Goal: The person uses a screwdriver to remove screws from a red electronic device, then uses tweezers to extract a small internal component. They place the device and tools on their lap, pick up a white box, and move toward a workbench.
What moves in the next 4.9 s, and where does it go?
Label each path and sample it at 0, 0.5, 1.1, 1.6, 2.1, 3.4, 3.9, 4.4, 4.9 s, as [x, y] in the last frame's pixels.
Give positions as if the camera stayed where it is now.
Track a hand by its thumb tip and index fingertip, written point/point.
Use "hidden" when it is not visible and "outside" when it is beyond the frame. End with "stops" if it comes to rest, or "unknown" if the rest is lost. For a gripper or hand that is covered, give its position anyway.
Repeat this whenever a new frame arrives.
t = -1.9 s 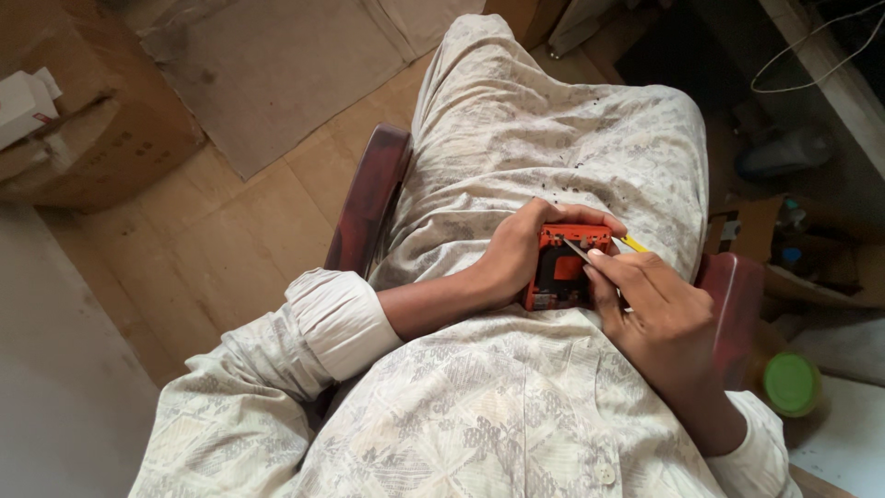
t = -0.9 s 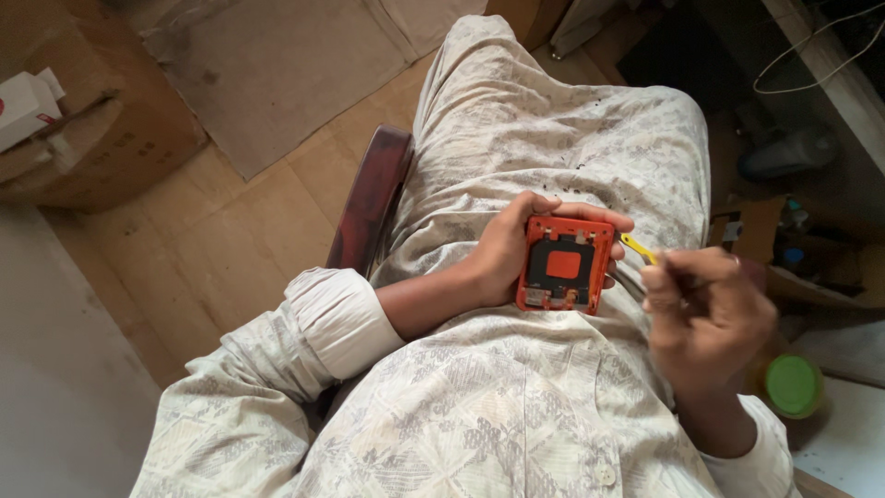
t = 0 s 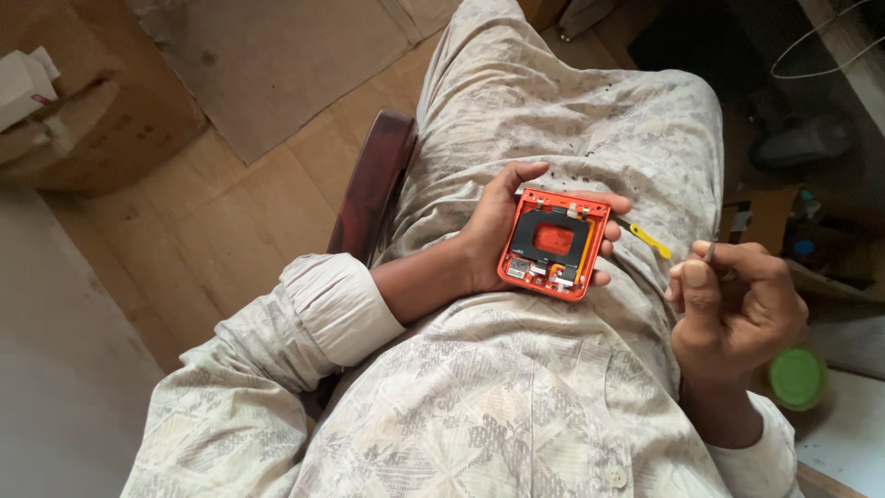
red electronic device: [553, 245] [560, 257] [563, 267] [561, 287] [565, 283] [576, 271] [579, 279] stops
thin metal screwdriver: [705, 257] [674, 251] [648, 240] [621, 226] [608, 209] [643, 225] [647, 212] [648, 216] [647, 221]
left hand: [547, 162]/[626, 206] [561, 160]/[635, 224] [557, 152]/[627, 229] [575, 166]/[630, 253] [583, 163]/[618, 248] [588, 205]/[627, 259] [594, 205]/[625, 256] [597, 209]/[623, 256] [598, 213]/[622, 264]
right hand: [694, 255]/[701, 262] [663, 248]/[678, 245] [628, 238]/[634, 222] [592, 237]/[577, 241] [585, 224]/[574, 234] [622, 237]/[599, 222] [618, 232]/[605, 225] [624, 239]/[608, 226] [625, 241]/[605, 225]

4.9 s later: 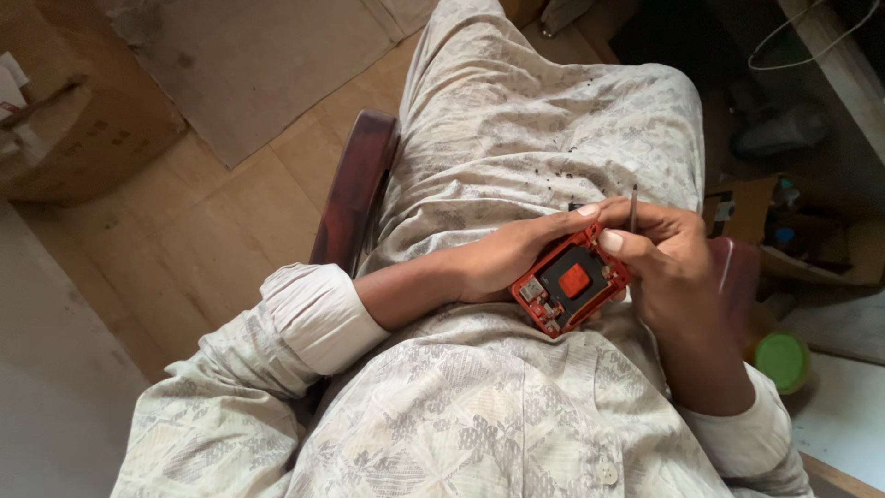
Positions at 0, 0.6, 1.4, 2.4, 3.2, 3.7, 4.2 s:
red electronic device: [571, 279] [570, 281] [570, 274] [454, 183] [459, 191] stops
thin metal screwdriver: [633, 216] [630, 216] hidden [659, 245] [651, 224] [581, 248] [544, 219]
small yellow-handled brush: [617, 226] [617, 226] [617, 226] [617, 226] [617, 226] [617, 226] [586, 225]
left hand: [585, 209]/[611, 259] [585, 211]/[608, 264] [569, 191]/[617, 235] [474, 141]/[487, 147] [473, 141]/[472, 129] [556, 263]/[561, 254] [531, 218]/[547, 253]
right hand: [613, 237]/[593, 222] [612, 238]/[591, 229] [627, 207]/[598, 225] [676, 199]/[660, 202] [673, 222]/[668, 225] [627, 249]/[614, 247] [570, 225]/[577, 212]

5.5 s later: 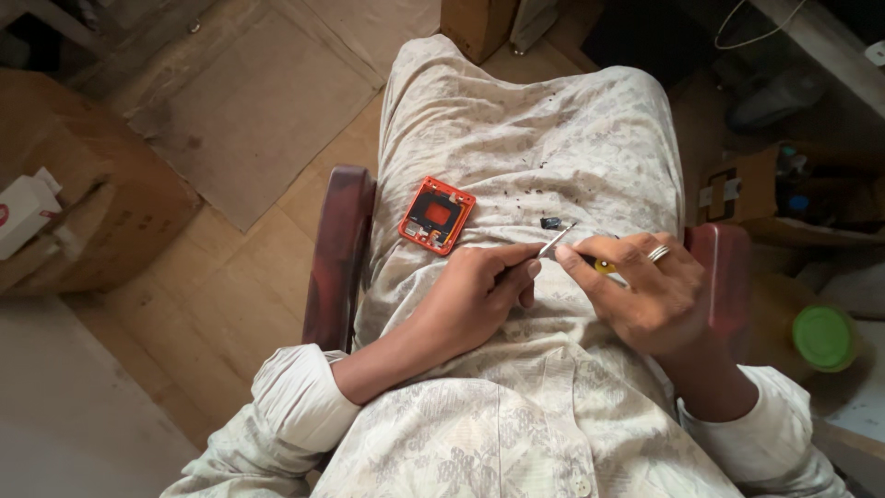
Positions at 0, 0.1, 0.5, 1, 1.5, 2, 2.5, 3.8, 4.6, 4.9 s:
thin metal screwdriver: [548, 245] [545, 246] [551, 250] [552, 249] [526, 243] [549, 245] [548, 242] stops
small yellow-handled brush: [600, 264] [597, 265] [598, 257] [600, 240] [617, 219] [602, 217] [582, 214] stops
left hand: [537, 268]/[545, 263] [532, 271]/[542, 262] [532, 268]/[540, 250] [533, 264]/[540, 266] [536, 261]/[532, 259] [542, 262]/[546, 268] [539, 257]/[539, 253] [541, 256]/[545, 253] [542, 247]/[546, 274] [537, 246]/[553, 268]
right hand: [581, 271]/[562, 246] [585, 273]/[561, 247] [568, 256]/[581, 235] [605, 238]/[596, 249] [601, 223]/[605, 208] [587, 242]/[581, 208] [585, 234]/[586, 231] [594, 222]/[582, 216] [615, 219]/[608, 220] [613, 198]/[610, 209]

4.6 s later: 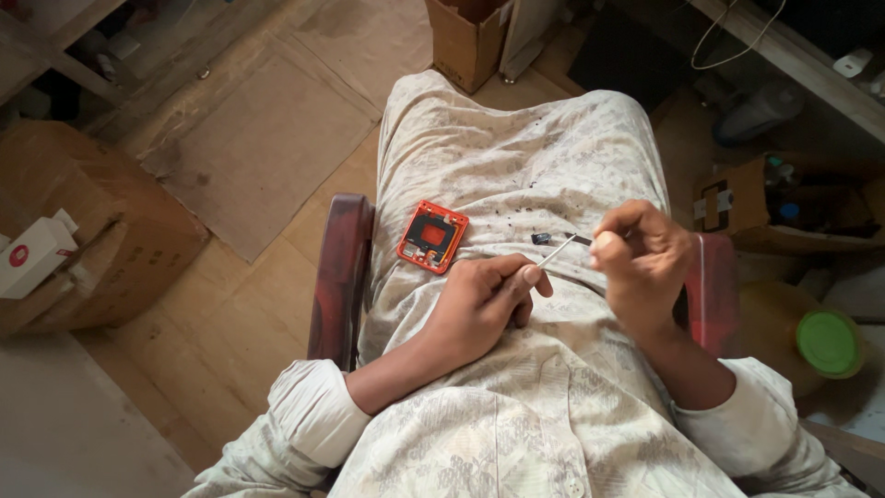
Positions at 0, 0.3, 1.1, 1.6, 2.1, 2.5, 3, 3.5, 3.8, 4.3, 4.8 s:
left hand: [538, 269]/[543, 295] [533, 268]/[550, 289] [534, 283]/[544, 255] [525, 293]/[542, 248] [534, 281]/[543, 253] [532, 288]/[541, 250] [540, 286]/[546, 263] [531, 260]/[544, 256] [533, 266]/[542, 256] [538, 272]/[541, 254] [537, 282]/[545, 254]
right hand: [607, 239]/[600, 241] [603, 220]/[602, 230] [596, 255]/[581, 251] [592, 253]/[587, 252] [591, 249]/[580, 246] [588, 248]/[581, 248] [589, 248]/[593, 251] [632, 230]/[618, 237] [593, 224]/[593, 227] [581, 246]/[567, 242] [587, 249]/[580, 253]

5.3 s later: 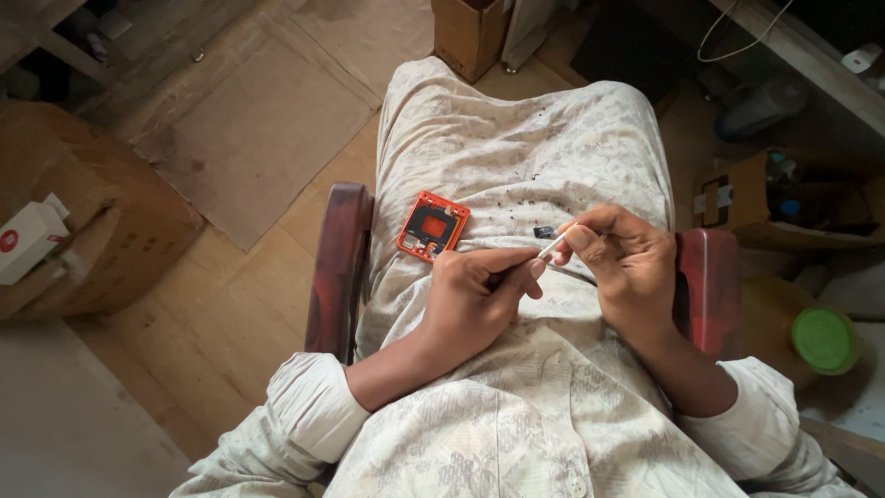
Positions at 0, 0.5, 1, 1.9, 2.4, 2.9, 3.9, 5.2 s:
left hand: [537, 266]/[548, 257] [540, 264]/[549, 255] [535, 268]/[545, 251] [533, 267]/[546, 250] [538, 265]/[543, 267] [533, 287]/[535, 284] [526, 256]/[541, 266] [531, 262]/[542, 279]
right hand: [574, 233]/[566, 234] [578, 229]/[566, 230] [580, 229]/[565, 235] [580, 219]/[562, 233] [567, 242]/[573, 230] [573, 258]/[577, 246] [578, 247]/[576, 248] [572, 242]/[572, 253]

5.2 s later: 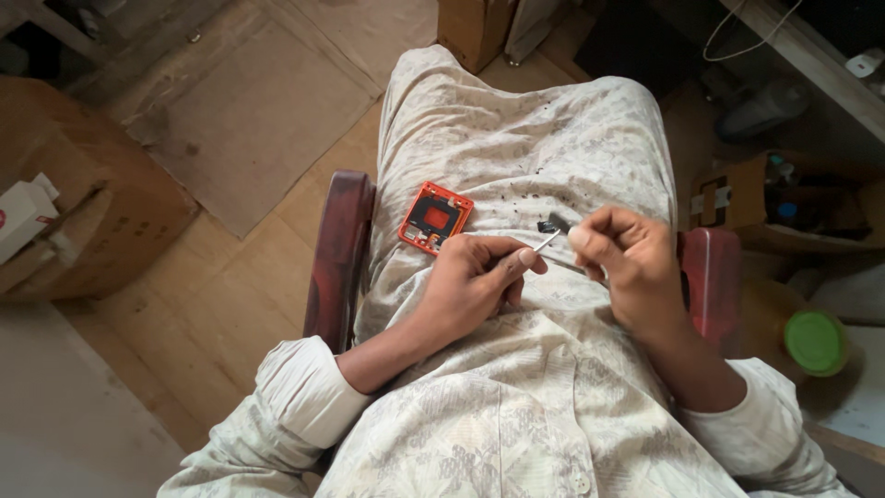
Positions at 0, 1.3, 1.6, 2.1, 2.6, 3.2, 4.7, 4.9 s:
small yellow-handled brush: [568, 231] [572, 229] [562, 236] [551, 245] [552, 240] [562, 233] [550, 245] [557, 237]
left hand: [533, 255]/[543, 273] [536, 264]/[540, 261] [531, 263]/[535, 273] [529, 258]/[531, 280] [531, 262]/[537, 265] [533, 266]/[534, 254] [523, 252]/[504, 289] [524, 251]/[504, 288]

